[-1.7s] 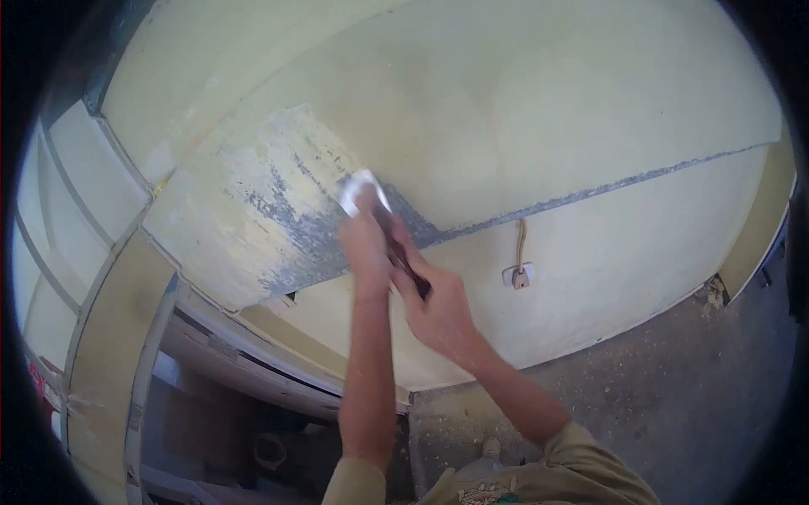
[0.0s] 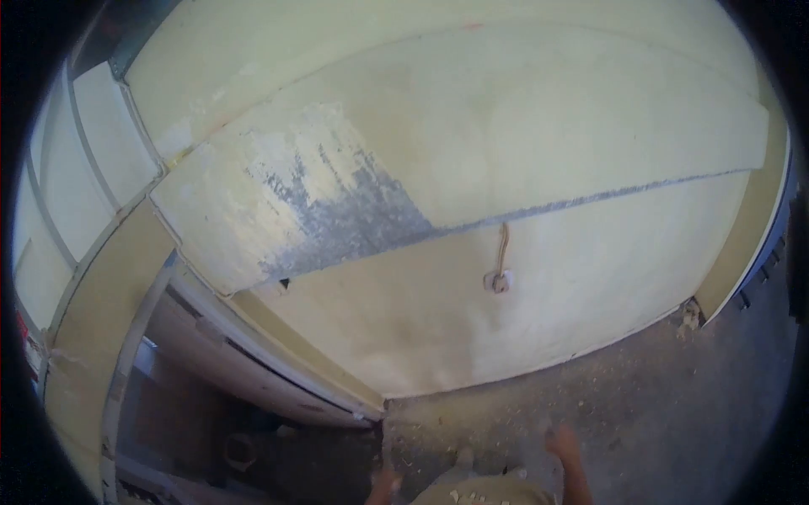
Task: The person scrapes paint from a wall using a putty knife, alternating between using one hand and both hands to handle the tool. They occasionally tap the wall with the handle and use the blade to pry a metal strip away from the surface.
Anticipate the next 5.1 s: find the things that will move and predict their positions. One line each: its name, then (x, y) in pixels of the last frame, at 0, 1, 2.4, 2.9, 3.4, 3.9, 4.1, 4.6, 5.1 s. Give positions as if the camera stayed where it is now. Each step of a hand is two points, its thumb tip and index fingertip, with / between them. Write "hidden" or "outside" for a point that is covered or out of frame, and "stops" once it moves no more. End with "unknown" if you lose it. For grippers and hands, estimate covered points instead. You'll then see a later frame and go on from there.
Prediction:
putty knife with dark red handle: (551, 433) (426, 374) (432, 271) (437, 276) (433, 280) (437, 273) (436, 269) (438, 268) (436, 262)
left hand: (406, 473)/(402, 470) (424, 359)/(442, 369) (431, 245)/(439, 261) (435, 245)/(443, 268) (431, 255)/(437, 273) (432, 243)/(440, 265) (432, 239)/(440, 263) stops
right hand: (539, 436)/(546, 430) (454, 402)/(456, 402) (442, 305)/(447, 282) (447, 304)/(446, 294) (442, 307)/(443, 294) (446, 305)/(445, 295) (446, 305)/(447, 292) (447, 302)/(449, 287) (447, 297)/(446, 283)

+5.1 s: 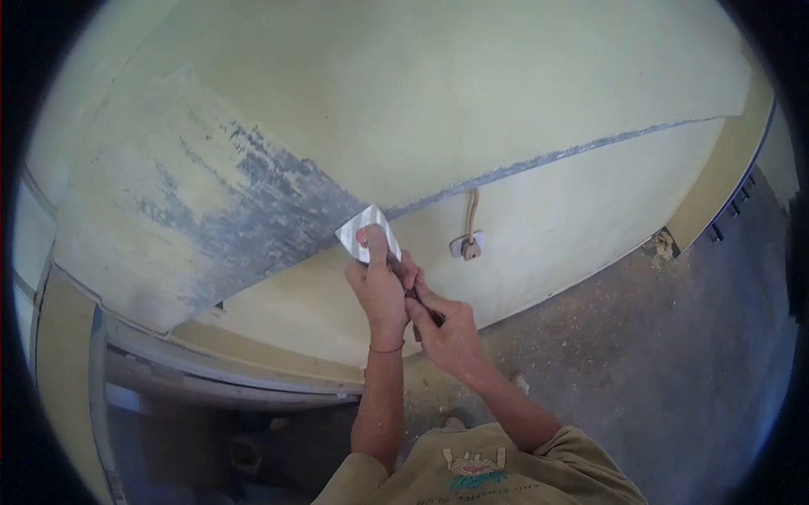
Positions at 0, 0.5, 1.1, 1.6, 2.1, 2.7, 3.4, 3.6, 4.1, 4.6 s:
putty knife with dark red handle: (389, 261) (385, 257) (389, 259) (391, 265) (361, 241) (360, 239) (357, 241) (361, 244) (363, 255) (538, 409)
left hand: (374, 228)/(390, 255) (373, 228)/(391, 260) (369, 226)/(388, 251) (361, 221)/(381, 255) (336, 206)/(364, 239) (341, 202)/(367, 234) (332, 198)/(355, 233) (336, 201)/(360, 232) (332, 199)/(355, 230) (414, 433)/(410, 426)
right hand: (413, 305)/(408, 282) (411, 305)/(410, 281) (407, 304)/(407, 277) (404, 300)/(402, 274) (388, 291)/(386, 262) (393, 291)/(390, 260) (383, 286)/(373, 261) (388, 291)/(378, 270) (379, 290)/(371, 269) (529, 419)/(530, 415)

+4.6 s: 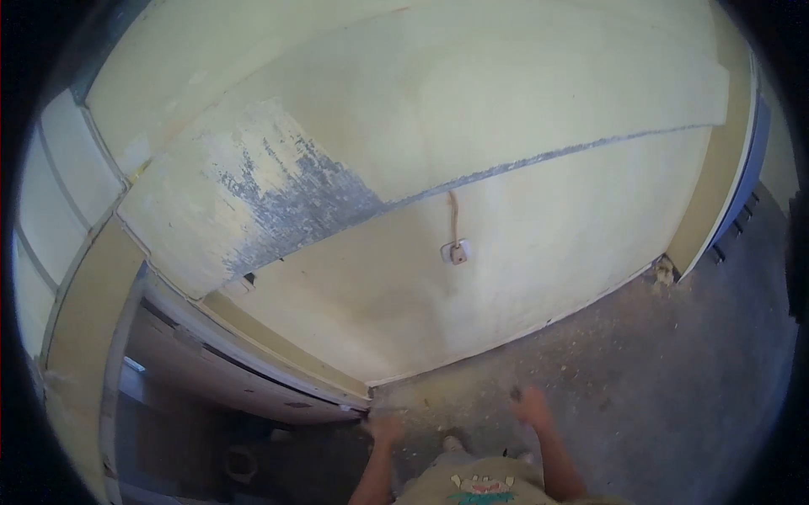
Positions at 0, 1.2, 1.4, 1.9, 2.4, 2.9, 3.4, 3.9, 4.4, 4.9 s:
putty knife with dark red handle: (516, 393) (366, 252) (358, 230) (356, 224) (353, 216) (350, 209) (347, 208) (354, 229) (331, 215) (325, 215)
left hand: (404, 420)/(401, 416) (406, 228)/(384, 235) (395, 210)/(376, 217) (395, 205)/(375, 210) (397, 199)/(376, 204) (395, 191)/(378, 197) (392, 183)/(370, 189) (395, 206)/(376, 213) (375, 187)/(354, 196) (369, 186)/(347, 196)
right hand: (507, 401)/(509, 400) (380, 284)/(382, 261) (369, 261)/(372, 242) (367, 247)/(367, 241) (363, 245)/(366, 240) (363, 236)/(364, 231) (358, 233)/(360, 227) (364, 262)/(369, 247) (342, 246)/(347, 235) (339, 246)/(344, 236)

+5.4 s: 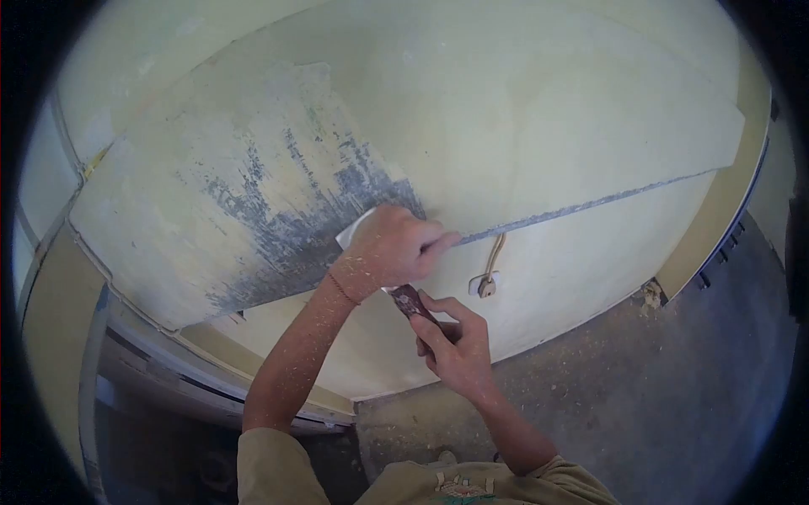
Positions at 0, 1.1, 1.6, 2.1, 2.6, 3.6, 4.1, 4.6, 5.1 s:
putty knife with dark red handle: (392, 276) hidden (564, 473) (543, 474) (485, 484) (412, 260) stops
left hand: (453, 238)/(417, 252) (443, 493)/(441, 488) (486, 493)/(483, 494) (536, 473)/(545, 470) (479, 476)/(487, 468) (392, 204)/(400, 210) (388, 196)/(390, 198) (387, 201)/(393, 206) (385, 201)/(389, 210)
right hand: (416, 318)/(416, 300) (593, 479)/(597, 474) (567, 479)/(575, 482) (542, 501)/(539, 498) (525, 490)/(523, 470) (422, 315)/(433, 281) (425, 313)/(434, 278) (429, 316)/(437, 283) (422, 313)/(430, 283)

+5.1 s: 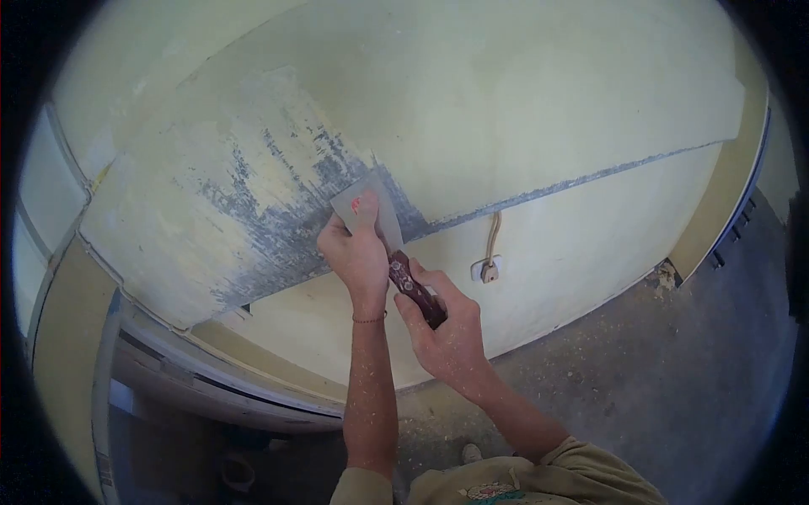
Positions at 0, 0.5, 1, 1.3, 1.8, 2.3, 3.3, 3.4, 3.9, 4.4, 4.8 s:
putty knife with dark red handle: (389, 245) (388, 240) (384, 241) (391, 246) (379, 221) (367, 212) (368, 219) (357, 208) (342, 185) (350, 203) (340, 189)
left hand: (363, 187)/(369, 196) (360, 185)/(368, 190) (360, 191)/(367, 198) (363, 192)/(371, 204) (350, 166)/(360, 179) (340, 157)/(351, 174) (336, 158)/(347, 178) (335, 149)/(346, 172) (309, 124)/(322, 157) (316, 141)/(331, 167) (308, 124)/(317, 152)
right hand: (402, 293)/(410, 264) (400, 292)/(407, 265) (400, 292)/(407, 260) (405, 297)/(413, 268) (398, 275)/(405, 245) (384, 267)/(390, 238) (385, 270)/(392, 240) (376, 259)/(383, 231) (364, 241)/(372, 210) (373, 261)/(380, 230) (366, 242)/(371, 213)

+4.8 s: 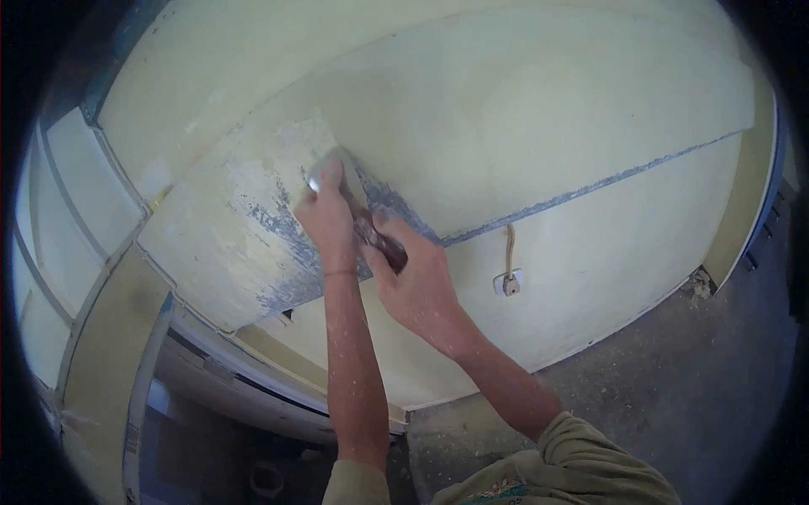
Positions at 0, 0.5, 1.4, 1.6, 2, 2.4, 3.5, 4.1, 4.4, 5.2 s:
putty knife with dark red handle: (356, 211) (357, 219) (346, 204) (303, 131) (302, 137) (550, 408) (400, 288) (358, 236) (354, 226) (329, 197)
left hand: (332, 162)/(341, 183) (329, 169)/(338, 183) (316, 150)/(325, 169) (286, 101)/(294, 126) (283, 93)/(278, 129) (425, 399)/(440, 413) (415, 279)/(420, 274) (391, 212)/(381, 213) (381, 206)/(370, 204) (353, 176)/(341, 170)
right hand: (373, 249)/(378, 228) (371, 255)/(377, 230) (355, 234)/(360, 209) (321, 179)/(327, 158) (314, 161)/(323, 145) (545, 419)/(548, 418) (420, 318)/(418, 303) (371, 262)/(374, 264) (360, 250)/(362, 255) (337, 224)/(341, 220)

